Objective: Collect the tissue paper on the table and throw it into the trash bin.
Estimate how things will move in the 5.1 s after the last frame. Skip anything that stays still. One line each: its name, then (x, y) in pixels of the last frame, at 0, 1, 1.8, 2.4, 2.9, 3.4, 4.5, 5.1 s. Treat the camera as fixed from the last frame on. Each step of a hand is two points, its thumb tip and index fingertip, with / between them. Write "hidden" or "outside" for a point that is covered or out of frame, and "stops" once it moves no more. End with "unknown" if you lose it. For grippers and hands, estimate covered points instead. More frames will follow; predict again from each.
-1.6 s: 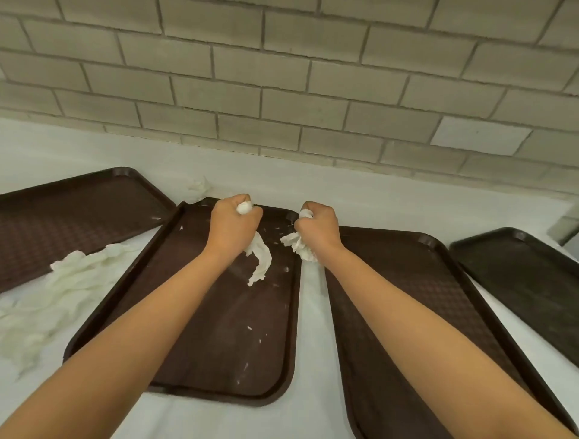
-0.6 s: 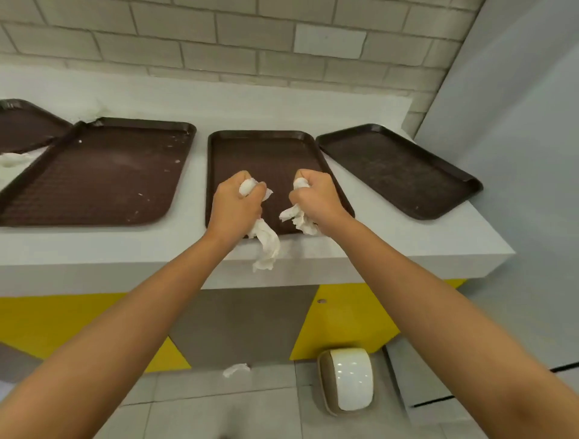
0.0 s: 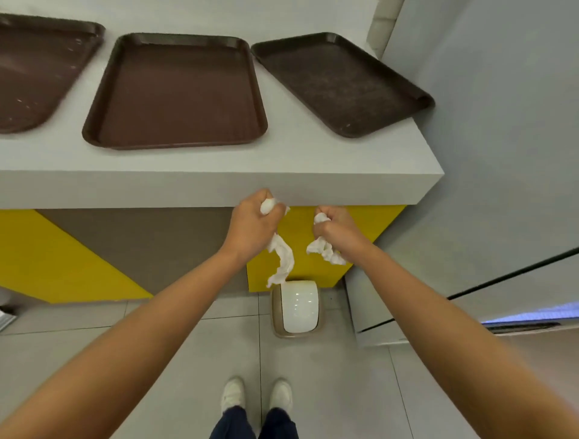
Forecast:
long twisted white tissue: (279, 246) (294, 307) (300, 317) hidden hidden hidden hidden hidden
crumpled white tissue wad: (324, 245) (308, 321) (304, 323) hidden hidden hidden hidden hidden
white swing lid of trash bin: (299, 306) (299, 306) (300, 293) (300, 299) stops
left hand: (282, 203)/(272, 214) (295, 314)/(298, 303) (299, 322)/(302, 317) (300, 314)/(298, 297) (296, 289)/(294, 274) (253, 255)/(247, 236) outside outside
right hand: (319, 235)/(325, 227) (310, 315)/(309, 315) (305, 314)/(301, 314) (307, 307)/(306, 307) (303, 279)/(298, 276) (278, 234)/(273, 233) outside outside

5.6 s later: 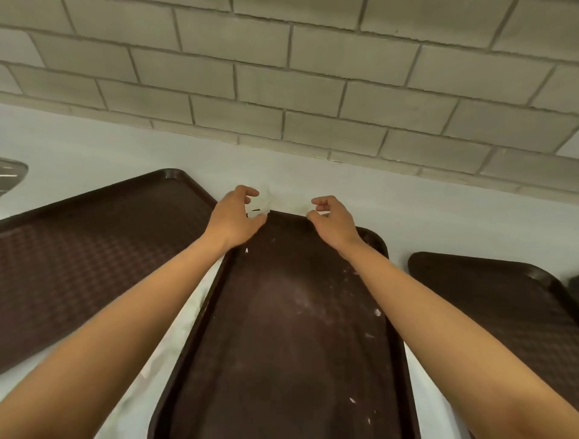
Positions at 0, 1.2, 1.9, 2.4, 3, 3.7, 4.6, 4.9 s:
small white tissue scrap: (260, 201) (254, 192) (295, 208) (342, 278) outside outside outside outside
small white tissue strip: (308, 208) (295, 196) (324, 235) (386, 294) outside outside outside outside
left hand: (267, 212)/(255, 191) (245, 187)/(245, 184) (293, 202)/(287, 213) (355, 260)/(344, 287) (484, 426)/outside outside outside outside
right hand: (309, 209)/(312, 198) (322, 200)/(306, 192) (325, 216)/(323, 209) (372, 262)/(368, 264) (476, 401)/(471, 400) outside outside outside

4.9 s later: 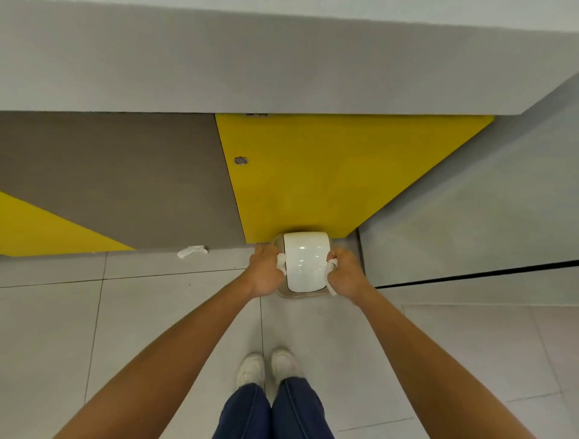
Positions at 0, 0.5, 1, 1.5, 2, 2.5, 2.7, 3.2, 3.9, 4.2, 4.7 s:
small white tissue scrap: (281, 263) (300, 268) (305, 270) hidden hidden hidden hidden hidden hidden hidden hidden
small white tissue strip: (331, 275) (300, 283) (311, 276) hidden hidden hidden hidden hidden hidden hidden hidden
white swing lid of trash bin: (307, 262) (307, 262) (308, 245) (308, 260) stops
left hand: (275, 270)/(276, 259) (293, 271)/(297, 265) (296, 281)/(298, 276) (291, 279)/(300, 265) (274, 263)/(280, 245) (71, 191)/(78, 148) outside outside outside outside outside
right hand: (334, 271)/(326, 262) (311, 278)/(306, 278) (311, 284)/(310, 273) (313, 284)/(308, 266) (300, 258)/(293, 242) (140, 155)/(118, 132) outside outside outside outside outside

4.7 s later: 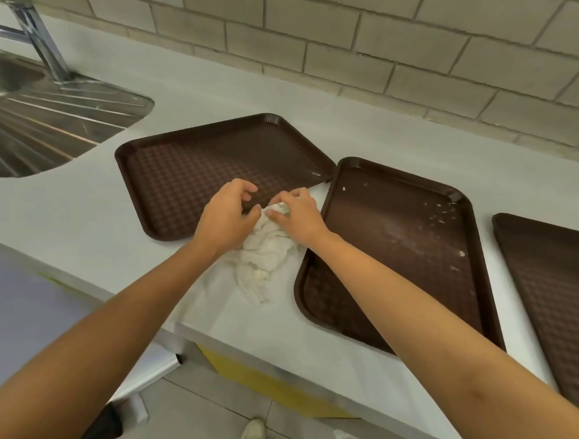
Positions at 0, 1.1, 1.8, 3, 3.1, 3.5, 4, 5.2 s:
large ragged white tissue: (260, 258) (275, 259) (294, 235) outside outside outside outside outside
crumpled white tissue piece: (276, 217) (313, 197) (352, 222) (572, 424) outside outside outside outside
left hand: (261, 203)/(254, 186) (291, 220)/(290, 218) (316, 167)/(292, 192) outside/(574, 389) outside outside outside outside
right hand: (266, 209)/(269, 203) (323, 177)/(327, 197) (351, 197)/(356, 205) (566, 370)/outside outside outside outside outside

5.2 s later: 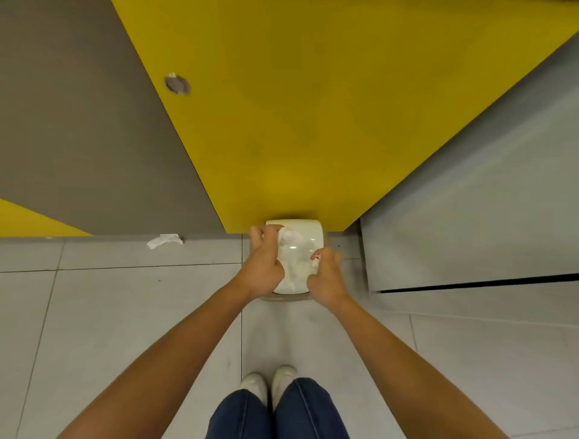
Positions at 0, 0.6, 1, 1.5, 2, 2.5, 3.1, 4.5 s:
large ragged white tissue: (289, 255) (297, 276) (298, 275) (291, 282) hidden hidden hidden hidden
crumpled white tissue piece: (315, 262) (305, 270) (304, 278) hidden hidden hidden hidden hidden
white swing lid of trash bin: (296, 253) (296, 233) (296, 234) (293, 257) stops
left hand: (268, 259)/(281, 234) (288, 283)/(302, 265) (288, 281)/(300, 262) (278, 266)/(290, 244) (283, 186)/(273, 141) unknown
right hand: (316, 281)/(312, 258) (301, 289)/(297, 270) (299, 287)/(298, 266) (307, 277)/(303, 248) (314, 204)/(302, 166) unknown

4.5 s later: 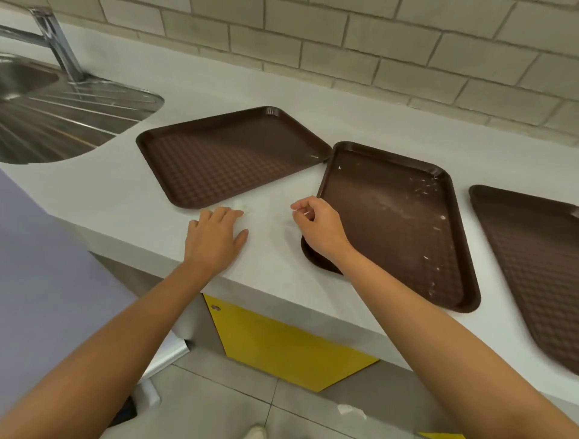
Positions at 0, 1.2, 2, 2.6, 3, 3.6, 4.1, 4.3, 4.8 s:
thin white tissue strip: hidden (432, 285) outside outside outside outside outside outside hidden
left hand: (244, 229)/(238, 212) (422, 250)/(408, 255) outside outside outside outside outside outside outside
right hand: (298, 209)/(291, 206) (414, 257)/(405, 256) outside outside outside outside outside outside outside

